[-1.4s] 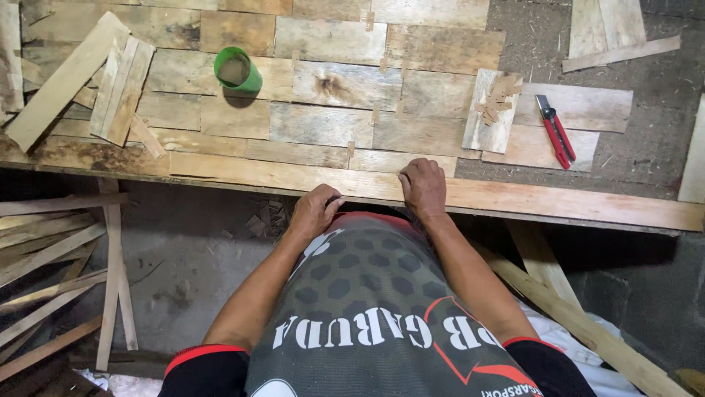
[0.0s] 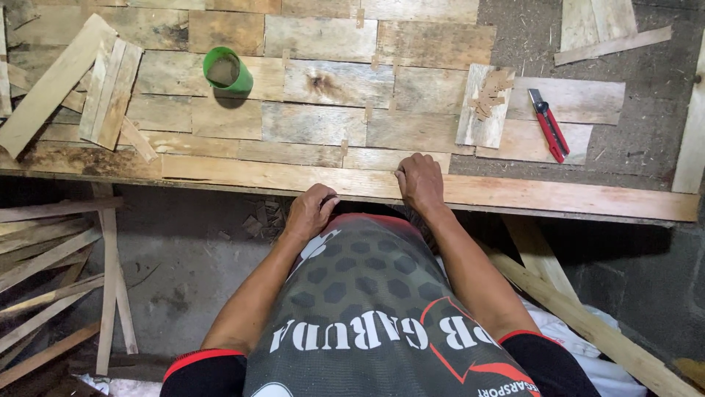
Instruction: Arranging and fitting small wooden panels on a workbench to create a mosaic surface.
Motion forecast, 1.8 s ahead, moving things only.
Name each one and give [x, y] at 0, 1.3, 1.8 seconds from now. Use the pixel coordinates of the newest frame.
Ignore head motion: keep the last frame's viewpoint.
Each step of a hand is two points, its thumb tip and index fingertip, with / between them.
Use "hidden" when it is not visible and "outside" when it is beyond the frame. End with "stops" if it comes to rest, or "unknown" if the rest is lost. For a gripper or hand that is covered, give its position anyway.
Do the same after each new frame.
small piece of brown tape: hidden [507, 161] [361, 165]
left hand: [337, 201]/[333, 196] [340, 197]/[336, 192] [352, 164]/[363, 170]
right hand: [397, 173]/[401, 172] [509, 161]/[511, 154] [367, 164]/[370, 148]

